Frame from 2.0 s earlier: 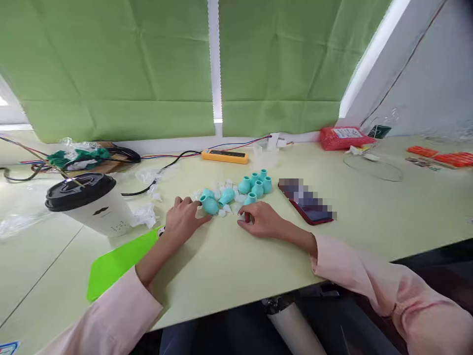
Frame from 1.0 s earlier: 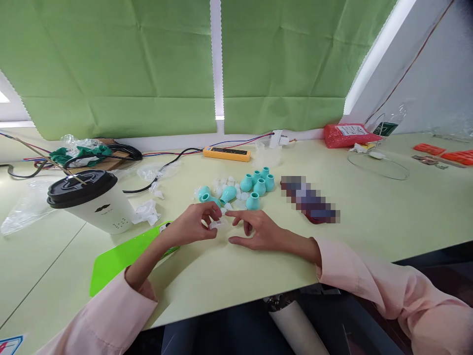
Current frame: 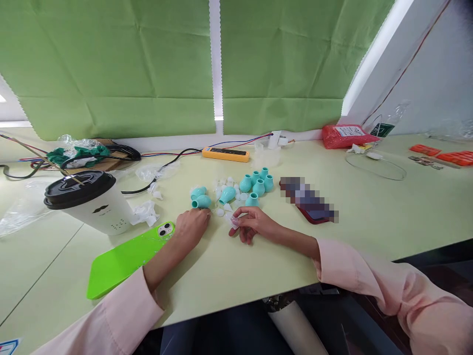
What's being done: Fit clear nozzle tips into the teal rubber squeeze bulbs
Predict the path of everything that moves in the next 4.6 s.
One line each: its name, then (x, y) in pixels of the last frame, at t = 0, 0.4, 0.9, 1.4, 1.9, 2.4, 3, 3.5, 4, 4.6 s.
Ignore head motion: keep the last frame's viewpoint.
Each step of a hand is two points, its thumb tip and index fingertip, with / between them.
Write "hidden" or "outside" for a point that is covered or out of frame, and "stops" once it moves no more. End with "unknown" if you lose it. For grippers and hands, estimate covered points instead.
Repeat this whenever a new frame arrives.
left hand: (207, 215)/(208, 219) (218, 217)/(218, 216) (232, 222)/(229, 219) (228, 219)/(231, 214) (228, 220)/(232, 218) (227, 221)/(232, 219) (228, 222)/(236, 220) (227, 222)/(235, 218) (229, 225)/(237, 217) (226, 227)/(237, 215)

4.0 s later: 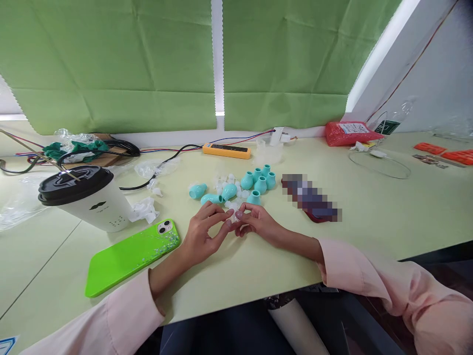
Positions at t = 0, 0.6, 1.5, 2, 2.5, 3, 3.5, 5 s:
teal rubber squeeze bulb: (254, 198) (254, 198) (254, 198) (254, 198) (254, 198) (254, 198) (254, 200) (252, 226)
clear plastic nozzle base: (236, 216) (238, 215) (233, 215) (233, 222) (234, 221) (229, 223) (226, 216) (233, 228)
left hand: (230, 223)/(238, 215) (227, 225)/(239, 213) (229, 218)/(229, 207) (234, 224)/(238, 219) (235, 225)/(242, 215) (232, 225)/(240, 217) (225, 213)/(230, 210) (234, 233)/(236, 223)
right hand: (237, 212)/(242, 218) (237, 211)/(243, 219) (236, 216)/(241, 218) (235, 223)/(243, 221) (235, 222)/(242, 223) (249, 200)/(257, 188) (251, 202)/(257, 197) (240, 239)/(245, 224)

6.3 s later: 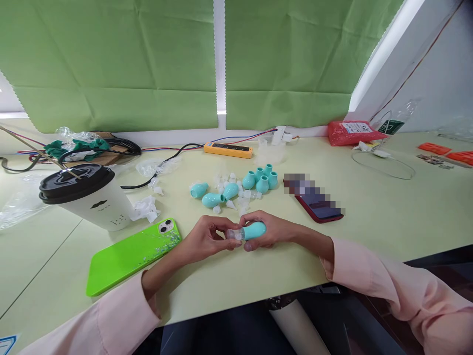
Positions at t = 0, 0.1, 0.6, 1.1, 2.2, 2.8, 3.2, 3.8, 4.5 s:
teal rubber squeeze bulb: (254, 231) (254, 231) (261, 210) (254, 223) (254, 226) (255, 228) (253, 225) (257, 231) (252, 236)
clear plastic nozzle base: (235, 235) (235, 235) (243, 202) (239, 220) (236, 216) (235, 218) (235, 217) (238, 221) (237, 220)
clear pointed nozzle tip: (231, 204) (231, 204) hidden hidden (223, 208) (224, 212) (224, 211) (228, 215) (230, 211)
left hand: (242, 246)/(243, 231) (242, 244)/(244, 231) (224, 216)/(237, 204) (225, 219)/(233, 220) (229, 214)/(228, 205) (230, 214)/(228, 213) (228, 213)/(227, 215) (230, 215)/(229, 221) (228, 208)/(239, 207)
right hand: (246, 251)/(241, 234) (244, 247)/(241, 234) (250, 212)/(248, 205) (244, 230)/(241, 223) (241, 220)/(240, 221) (240, 222)/(240, 226) (238, 223)/(240, 226) (240, 228)/(242, 230) (241, 211)/(235, 229)

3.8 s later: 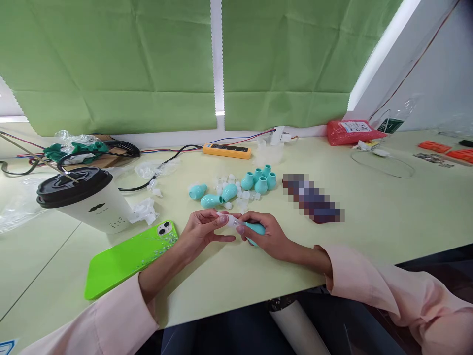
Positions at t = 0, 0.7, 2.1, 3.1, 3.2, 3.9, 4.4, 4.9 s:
teal rubber squeeze bulb: (255, 233) (250, 237) (255, 245) (172, 201) stops
clear plastic nozzle base: (236, 223) (236, 221) (246, 229) (165, 190) stops
clear pointed nozzle tip: (225, 217) (228, 212) (237, 221) (161, 182) stops
left hand: (227, 217)/(227, 223) (226, 210)/(237, 208) (240, 233)/(247, 221) (172, 186)/(159, 165) (175, 185)/(161, 163) (214, 216)/(227, 212) (211, 213)/(220, 210) (205, 214)/(215, 206)
right hand: (238, 230)/(240, 232) (238, 212)/(233, 231) (244, 212)/(240, 240) (242, 216)/(240, 204) (242, 217)/(239, 207) (240, 213)/(235, 206) (239, 212)/(236, 206) (245, 206)/(238, 197)

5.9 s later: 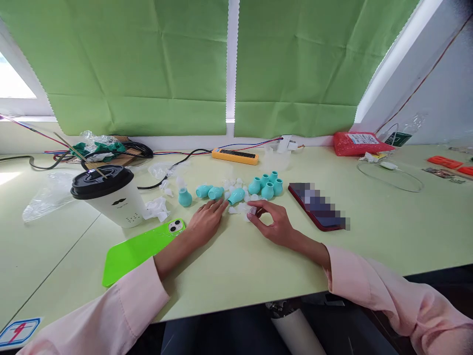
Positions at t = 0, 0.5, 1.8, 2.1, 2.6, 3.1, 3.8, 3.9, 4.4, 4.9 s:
clear plastic nozzle base: (251, 210) (251, 211) (246, 216) (244, 220) (243, 219) (243, 218) (244, 217) (245, 215) stops
left hand: (219, 215)/(228, 203) (217, 211)/(223, 204) (234, 220)/(234, 214) (237, 223)/(236, 216) (237, 224)/(235, 218) (237, 223)/(236, 217) (236, 227)/(246, 217) (238, 230)/(248, 211) (234, 233)/(251, 212) (236, 235)/(247, 207)
right hand: (250, 216)/(247, 206) (250, 217)/(246, 207) (248, 218)/(248, 215) (245, 224)/(247, 221) (245, 223)/(250, 220) (244, 225)/(253, 222) (247, 217)/(252, 222) (248, 215)/(252, 219) stops

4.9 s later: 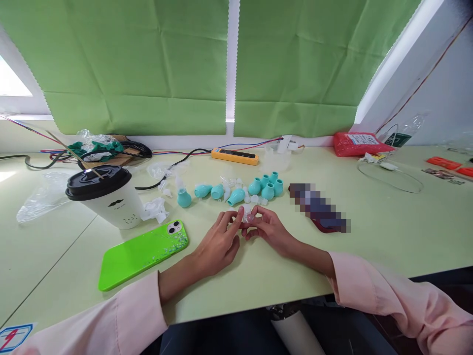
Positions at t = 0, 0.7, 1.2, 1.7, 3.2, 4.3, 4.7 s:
teal rubber squeeze bulb: (236, 196) (236, 196) (236, 196) (224, 226) (222, 236) (227, 230) (224, 224)
clear plastic nozzle base: (248, 215) (252, 206) (249, 211) (252, 215) (239, 237) (248, 229) (246, 220)
left hand: (236, 237)/(248, 209) (230, 208)/(233, 194) (233, 198)/(228, 196) (229, 208)/(237, 213) (233, 218)/(228, 238) (243, 240)/(240, 229) (240, 229)/(236, 221)
right hand: (248, 217)/(254, 220) (254, 212)/(258, 213) (249, 217)/(253, 212) (253, 220)/(251, 210) (243, 244)/(236, 234) (248, 235)/(240, 225) (255, 207)/(248, 198)

